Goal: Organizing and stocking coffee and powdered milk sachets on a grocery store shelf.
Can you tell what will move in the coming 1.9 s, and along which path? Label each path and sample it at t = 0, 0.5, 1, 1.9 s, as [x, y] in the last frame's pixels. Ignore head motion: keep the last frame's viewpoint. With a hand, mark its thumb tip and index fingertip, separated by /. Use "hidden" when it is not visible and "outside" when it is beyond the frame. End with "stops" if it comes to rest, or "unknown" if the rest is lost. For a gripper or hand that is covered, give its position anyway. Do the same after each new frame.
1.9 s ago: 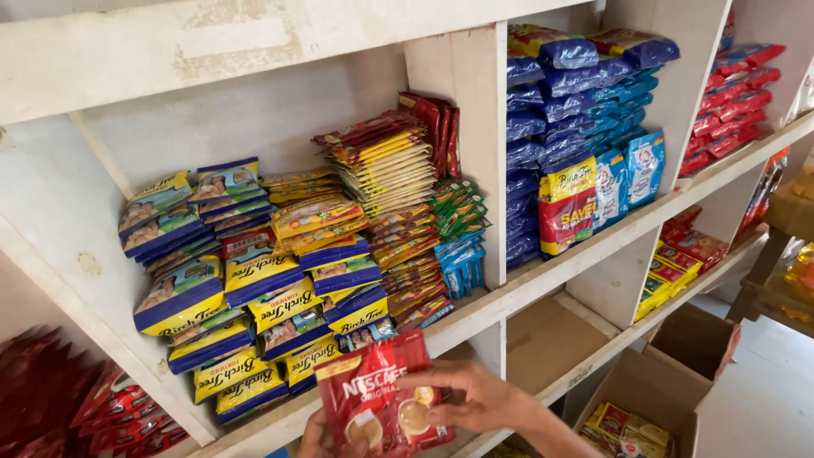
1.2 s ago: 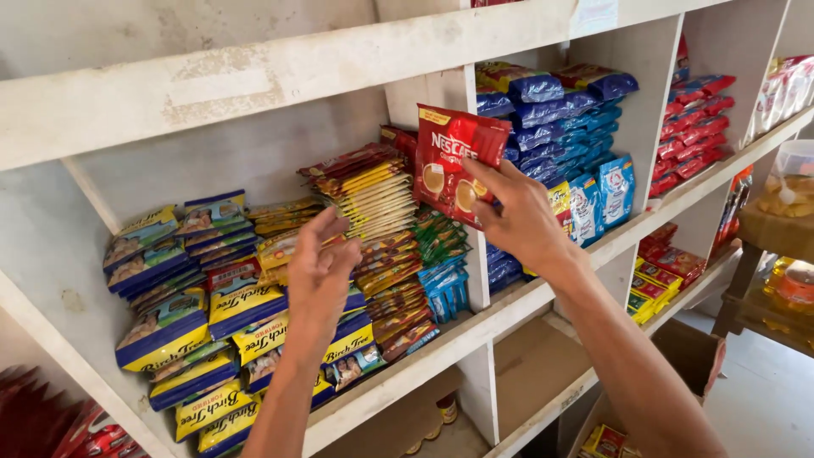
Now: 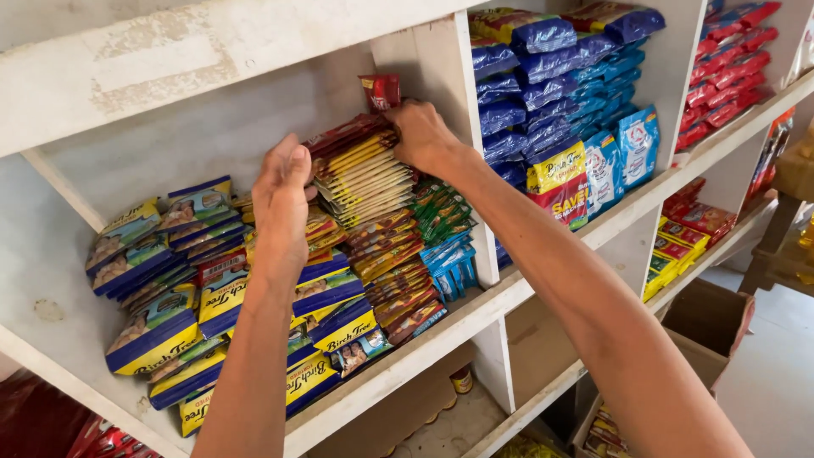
left hand: [300, 150]/[295, 138] [289, 147]/[284, 140] [275, 134]/[297, 140] [284, 244]/[262, 209]
right hand: [403, 144]/[390, 115] [410, 137]/[390, 114] [364, 121]/[361, 111] [429, 132]/[417, 120]

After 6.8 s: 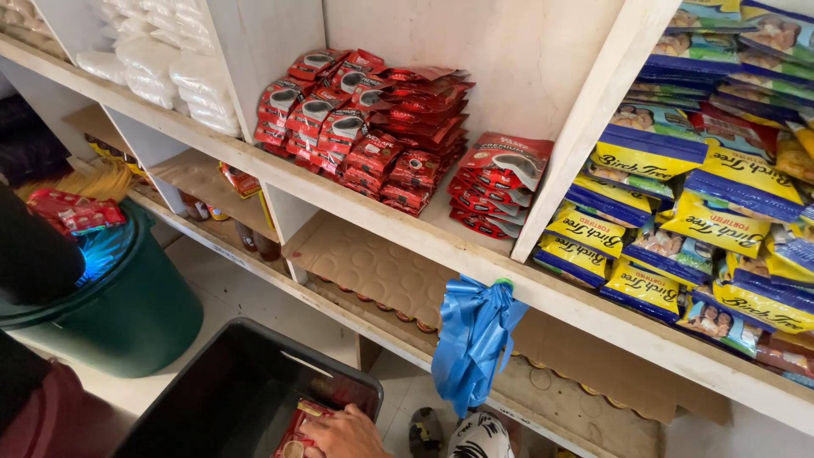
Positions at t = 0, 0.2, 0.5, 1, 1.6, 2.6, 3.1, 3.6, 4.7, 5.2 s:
red Nescafe Original sachet: [303, 431] [303, 431] [303, 431] [303, 431] [303, 431] [324, 383] [267, 364] [290, 357] [350, 349] [386, 360]
right hand: [310, 450]/[307, 432] [309, 452]/[308, 432] [310, 451]/[308, 431] [327, 413]/[312, 386] [339, 368]/[327, 348] [329, 374]/[322, 362] [325, 360]/[334, 323] [349, 348]/[360, 343] [402, 341]/[406, 346] [428, 367]/[428, 363]

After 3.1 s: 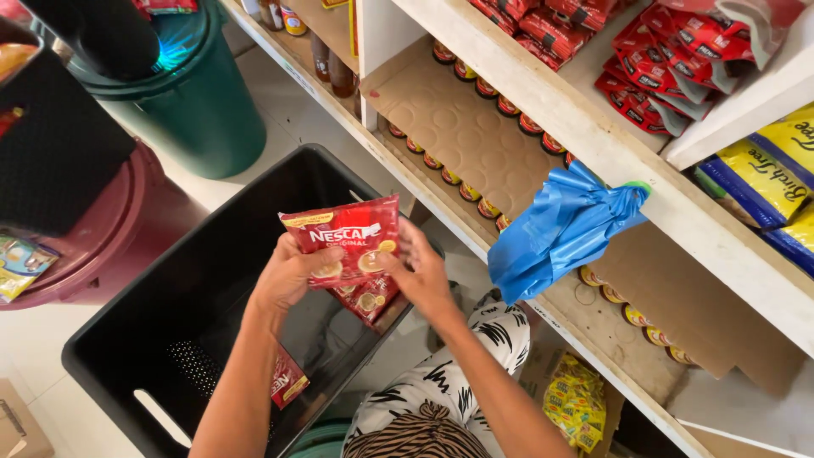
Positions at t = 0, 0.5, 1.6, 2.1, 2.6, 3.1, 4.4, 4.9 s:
red Nescafe Original sachet: [343, 242] [383, 241] [452, 251] [483, 273] [529, 298] [580, 323] hidden hidden
left hand: [341, 252]/[343, 233] [370, 256]/[377, 224] [411, 223]/[419, 221] [425, 228]/[441, 237] [467, 252]/[462, 255] [527, 272]/[527, 276] outside outside
right hand: [386, 254]/[401, 220] [421, 250]/[431, 248] [477, 257]/[476, 264] [497, 291]/[494, 287] [529, 318]/[532, 313] [560, 341]/[551, 332] outside unknown

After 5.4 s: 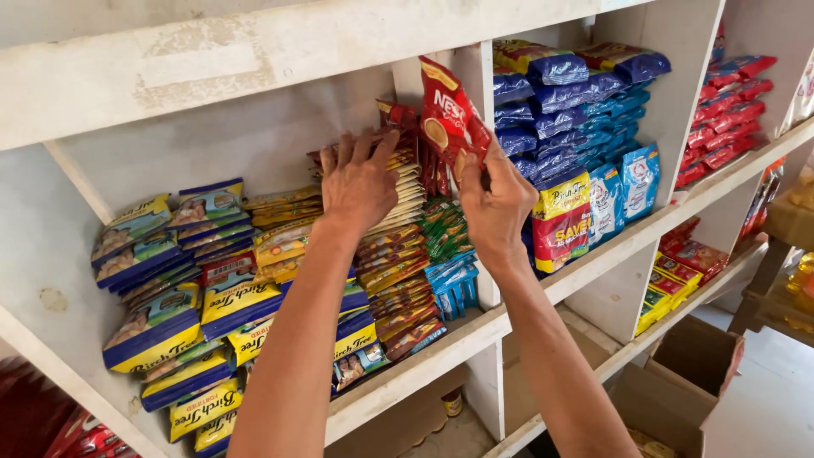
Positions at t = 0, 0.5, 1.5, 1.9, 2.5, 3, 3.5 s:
red Nescafe Original sachet: [452, 117] [414, 110] [408, 112] [407, 114] [410, 117] [412, 113] [413, 109]
left hand: [391, 177]/[391, 130] [401, 187]/[396, 122] [402, 194]/[396, 139] [402, 196]/[396, 140] stops
right hand: [471, 151]/[481, 125] [437, 138]/[441, 106] [422, 131]/[427, 132] [423, 131]/[428, 128] [431, 143]/[438, 119] [431, 157]/[430, 139] [432, 167]/[413, 116]

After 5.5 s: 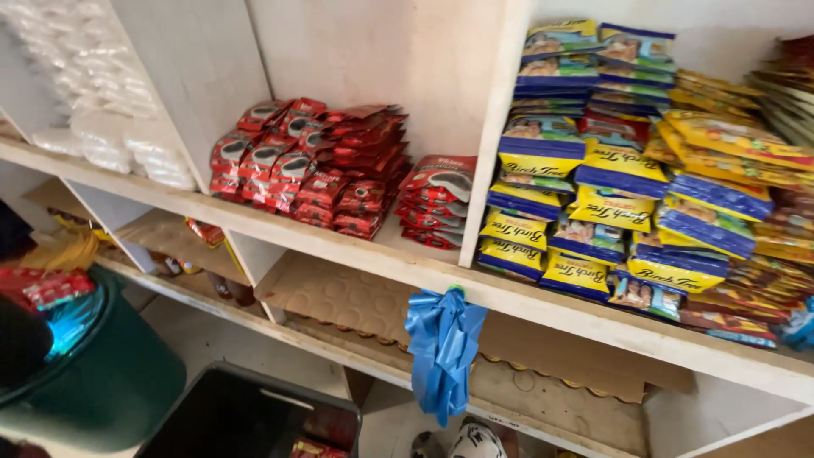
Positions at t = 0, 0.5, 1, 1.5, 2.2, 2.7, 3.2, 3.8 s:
red Nescafe Original sachet: [318, 450] [318, 450] [318, 450] [318, 450] outside outside outside [268, 439]

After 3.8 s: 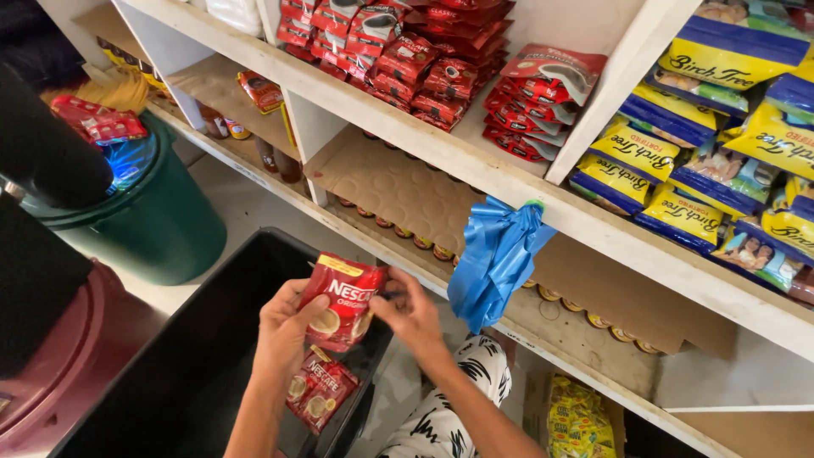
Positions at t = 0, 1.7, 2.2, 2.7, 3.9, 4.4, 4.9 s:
red Nescafe Original sachet: [340, 303] hidden [663, 384] [737, 361] outside outside outside

